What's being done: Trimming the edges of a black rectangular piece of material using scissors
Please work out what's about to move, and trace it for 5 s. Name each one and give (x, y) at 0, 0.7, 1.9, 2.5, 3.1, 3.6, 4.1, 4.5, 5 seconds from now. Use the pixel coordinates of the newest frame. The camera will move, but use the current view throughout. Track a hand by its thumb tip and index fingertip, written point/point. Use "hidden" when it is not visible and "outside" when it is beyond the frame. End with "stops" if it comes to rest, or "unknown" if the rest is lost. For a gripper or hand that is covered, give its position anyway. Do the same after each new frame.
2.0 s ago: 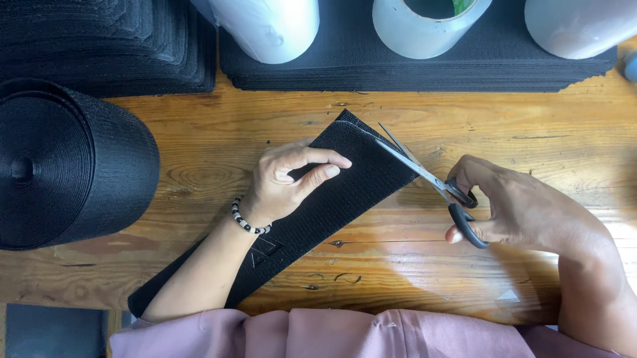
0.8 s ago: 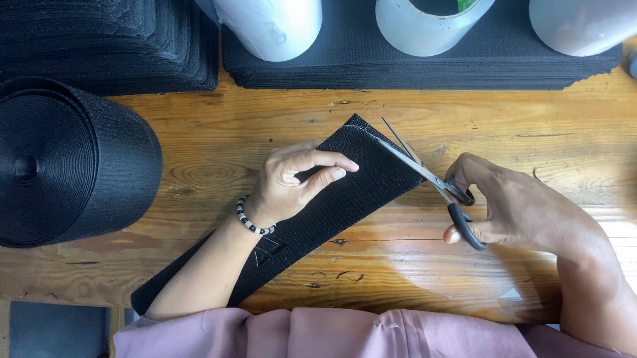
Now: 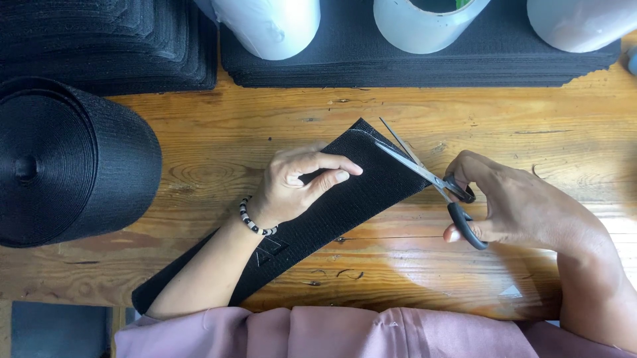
left hand: (346, 174)/(355, 170) (345, 172)/(354, 168) (349, 176)/(358, 172) (351, 178)/(360, 176) (350, 178)/(361, 176) (354, 181)/(363, 179) stops

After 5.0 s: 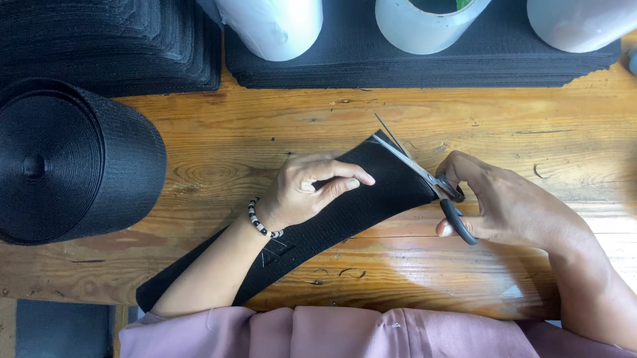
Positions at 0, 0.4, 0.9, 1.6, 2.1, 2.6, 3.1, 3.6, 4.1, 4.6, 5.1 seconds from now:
left hand: (357, 181)/(366, 179) (358, 181)/(368, 181) (360, 184)/(372, 182) (361, 185)/(374, 184) (362, 185)/(377, 173) (362, 184)/(377, 176) (364, 186)/(379, 179) (363, 184)/(377, 176) (365, 185)/(379, 180) stops
right hand: (436, 233)/(454, 193) (434, 234)/(457, 194) (432, 229)/(456, 191) (431, 229)/(452, 190) (432, 226)/(454, 191) (430, 228)/(452, 192) (430, 226)/(450, 192) stops

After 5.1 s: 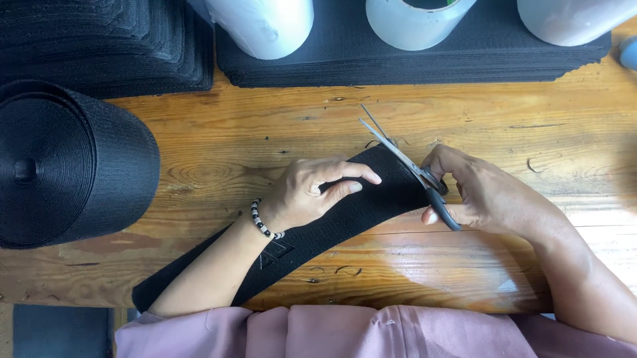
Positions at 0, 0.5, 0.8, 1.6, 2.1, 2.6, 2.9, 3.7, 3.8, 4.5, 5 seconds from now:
black rectangular strip of material: (300, 233) (299, 233) (300, 234) (301, 234) (296, 228) (285, 219) stops
black-handled scissors: (417, 171) (417, 168) (416, 169) (418, 167) (451, 156) (440, 180) (438, 178) (435, 176) stops
left hand: (359, 185)/(374, 179) (361, 185)/(375, 179) (362, 187)/(377, 181) (362, 186)/(377, 180) (345, 172)/(356, 164) (329, 156)/(338, 146) (327, 156)/(335, 144) (327, 156)/(336, 146) stops
right hand: (422, 219)/(439, 188) (421, 217)/(439, 188) (420, 216)/(432, 187) (424, 205)/(435, 200) (456, 202)/(449, 180) (447, 233)/(451, 194) (444, 233)/(454, 192) (440, 232)/(454, 194) (440, 231)/(455, 192) (441, 229)/(463, 195) (436, 230)/(455, 192)

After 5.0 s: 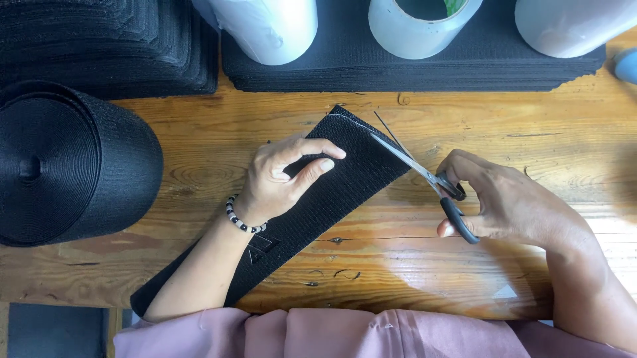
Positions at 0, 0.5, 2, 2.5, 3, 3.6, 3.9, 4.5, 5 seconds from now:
black rectangular strip of material: (286, 223) (285, 223) (291, 227) (291, 226) (292, 227) (294, 230) stops
left hand: (331, 161)/(338, 155) (330, 161)/(337, 155) (338, 169)/(347, 165) (338, 169)/(345, 165) (339, 170)/(348, 166) (342, 172)/(351, 170) (342, 172)/(351, 168) (347, 176)/(356, 173) (350, 180)/(359, 176)

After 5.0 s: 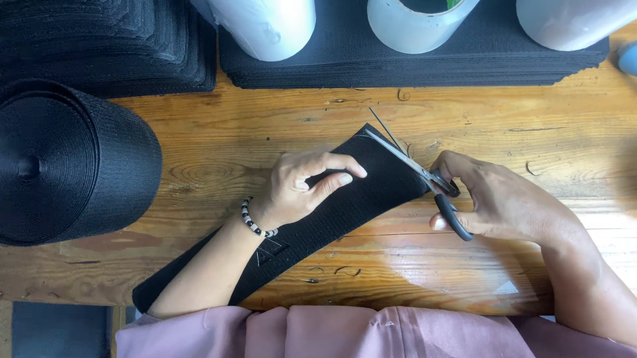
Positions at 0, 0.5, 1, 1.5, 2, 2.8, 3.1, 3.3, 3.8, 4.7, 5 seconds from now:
left hand: (349, 177)/(358, 172) (349, 176)/(358, 172) (353, 181)/(364, 177) (354, 180)/(363, 176) (356, 181)/(367, 177) (358, 183)/(369, 179) (362, 187)/(373, 182) (362, 187)/(373, 183) (362, 186)/(373, 182) (365, 190)/(378, 186) (365, 188)/(378, 186)

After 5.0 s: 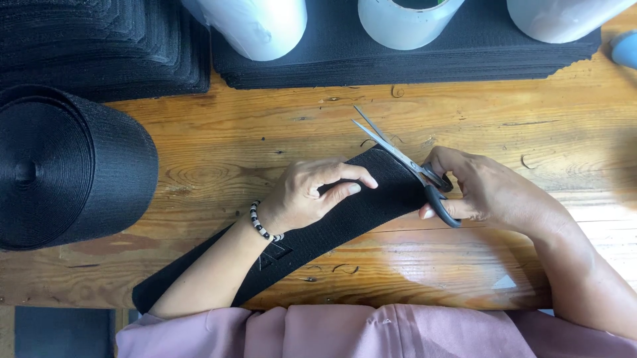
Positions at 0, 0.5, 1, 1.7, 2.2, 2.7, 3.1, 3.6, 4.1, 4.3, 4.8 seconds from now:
black rectangular strip of material: (299, 236) (299, 236) (300, 240) (296, 238) (291, 230) (283, 225) (285, 220) stops
black-handled scissors: (416, 168) (415, 166) (415, 164) (419, 150) (450, 124) (426, 136) (423, 134) (403, 138) (401, 137) stops
left hand: (359, 186)/(372, 183) (360, 187)/(374, 185) (362, 189)/(375, 186) (359, 187)/(350, 122) (351, 167)/(337, 160) (335, 163)/(329, 155) (333, 163)/(329, 155) (342, 160)/(331, 155) (331, 148)/(330, 157) (334, 148)/(325, 162) (339, 145)/(321, 162)
right hand: (421, 216)/(433, 193) (420, 213)/(434, 191) (420, 202)/(439, 191) (412, 183)/(422, 176) (427, 153)/(437, 149) (412, 166)/(424, 164) (414, 168)/(419, 165) (401, 170)/(409, 163) (399, 171)/(407, 167) stops

